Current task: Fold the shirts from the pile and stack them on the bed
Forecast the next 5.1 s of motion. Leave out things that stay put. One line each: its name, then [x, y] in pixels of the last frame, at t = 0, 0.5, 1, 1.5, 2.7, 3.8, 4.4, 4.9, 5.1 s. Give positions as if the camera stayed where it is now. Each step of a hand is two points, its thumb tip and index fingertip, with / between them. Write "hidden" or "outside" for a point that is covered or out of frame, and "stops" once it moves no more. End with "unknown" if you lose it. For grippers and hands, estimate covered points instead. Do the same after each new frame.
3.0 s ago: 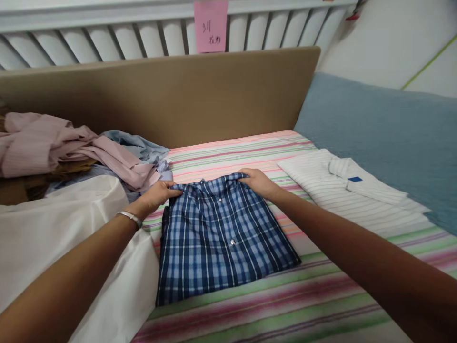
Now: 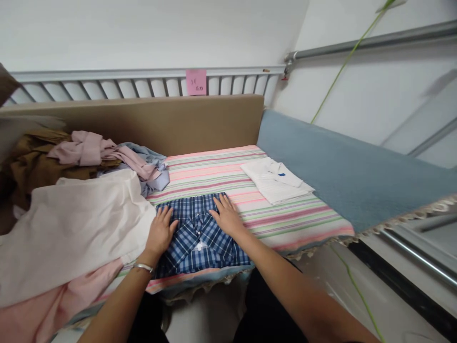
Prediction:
blue plaid shirt: [198, 234] [202, 237] [202, 240] [196, 232] [207, 227] [200, 230] stops
left hand: [178, 222]/[174, 211] [174, 220]/[172, 211] [162, 209]/[165, 204] [164, 219]/[165, 211] [213, 231]/[209, 229] [230, 237]/[225, 225] [222, 228]/[219, 223] [226, 227]/[228, 222] [228, 234]/[231, 230]
right hand: [212, 212]/[216, 200] [214, 217]/[216, 206] [215, 218]/[216, 207] [226, 207]/[226, 199] [241, 237]/[238, 230] [238, 241]/[228, 236] [234, 213]/[233, 213] [232, 207]/[230, 208] [234, 206]/[231, 206]

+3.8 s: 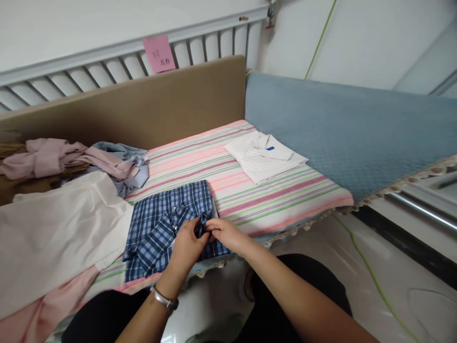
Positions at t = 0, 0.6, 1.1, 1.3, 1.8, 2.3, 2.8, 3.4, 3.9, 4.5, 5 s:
left hand: [204, 229]/[201, 217] [192, 222]/[192, 216] [195, 221]/[198, 215] [202, 226]/[206, 221] [201, 225]/[204, 220] [202, 234]/[207, 230] [215, 262]/[216, 245] [130, 253]/[130, 261] [138, 245]/[137, 251] [144, 242]/[142, 250] [137, 250]/[141, 251]
right hand: [213, 232]/[202, 228] [213, 201]/[212, 201] [210, 194]/[210, 195] [213, 194]/[211, 194] [213, 219]/[212, 223] [213, 200]/[209, 216] [212, 224]/[208, 217] [213, 223]/[214, 221] [212, 214]/[217, 218] [207, 211]/[209, 218] [204, 223]/[204, 220]

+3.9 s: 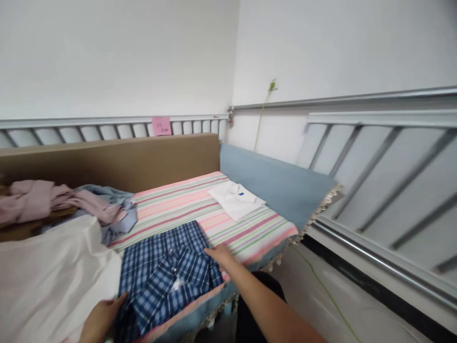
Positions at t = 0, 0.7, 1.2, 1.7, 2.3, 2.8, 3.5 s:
blue plaid shirt: [169, 273] [172, 270] [170, 273] [211, 248] [242, 190] [239, 200] [237, 201]
left hand: [129, 297]/[125, 308] [138, 292]/[132, 306] [132, 301]/[133, 305] [162, 235]/[161, 239] [225, 177]/[222, 177] [220, 187]/[219, 187] [244, 203]/[242, 196]
right hand: [207, 250]/[211, 254] [204, 247]/[204, 256] [202, 259]/[201, 257] [247, 223]/[241, 224] [256, 196]/[256, 195] [244, 210]/[245, 209] [239, 189]/[239, 184]

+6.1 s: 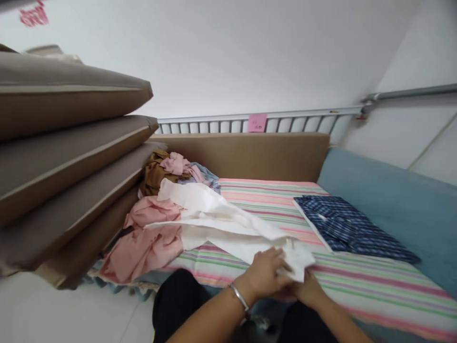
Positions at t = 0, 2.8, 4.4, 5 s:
white long-sleeved blouse: [232, 227] [247, 257] [232, 269] [233, 268]
left hand: [286, 271]/[288, 266] [183, 291]/[185, 276] [154, 254]/[162, 250] [157, 327]/[159, 326]

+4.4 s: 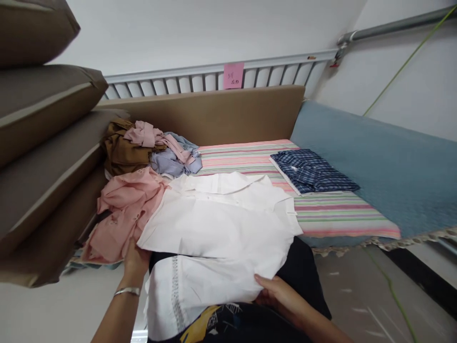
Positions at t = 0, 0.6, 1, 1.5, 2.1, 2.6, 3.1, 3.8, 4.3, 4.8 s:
white long-sleeved blouse: [218, 227] [218, 226] [216, 224] [224, 226] [221, 227] [226, 223] [219, 198] stops
left hand: [137, 232]/[147, 227] [155, 289]/[158, 286] [137, 275]/[137, 274] [152, 290]/[158, 298] [150, 238]/[145, 238] [157, 304]/[159, 303] [177, 150]/[163, 150] [150, 215]/[146, 209] [165, 214]/[160, 212] [165, 204]/[159, 202]
right hand: [253, 272]/[248, 277] [253, 286]/[248, 287] [298, 282]/[279, 257] [288, 251]/[275, 247] [290, 245]/[280, 242] [289, 244]/[280, 241] [280, 205]/[275, 205] [279, 207]/[282, 214] [293, 221]/[295, 227] [291, 220]/[292, 216]

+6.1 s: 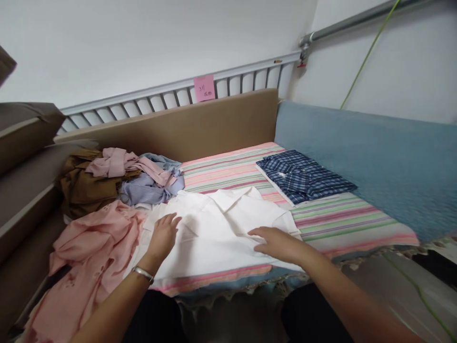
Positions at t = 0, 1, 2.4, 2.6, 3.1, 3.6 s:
white long-sleeved blouse: [214, 233] [223, 231] [219, 232] [213, 232] [211, 238] [209, 237]
left hand: [175, 229]/[183, 219] [189, 206]/[187, 203] unknown
right hand: [257, 246]/[248, 232] [277, 244]/[257, 225] [281, 242]/[271, 237] [288, 243]/[278, 240] [291, 245]/[281, 235] [236, 250]/[233, 232]

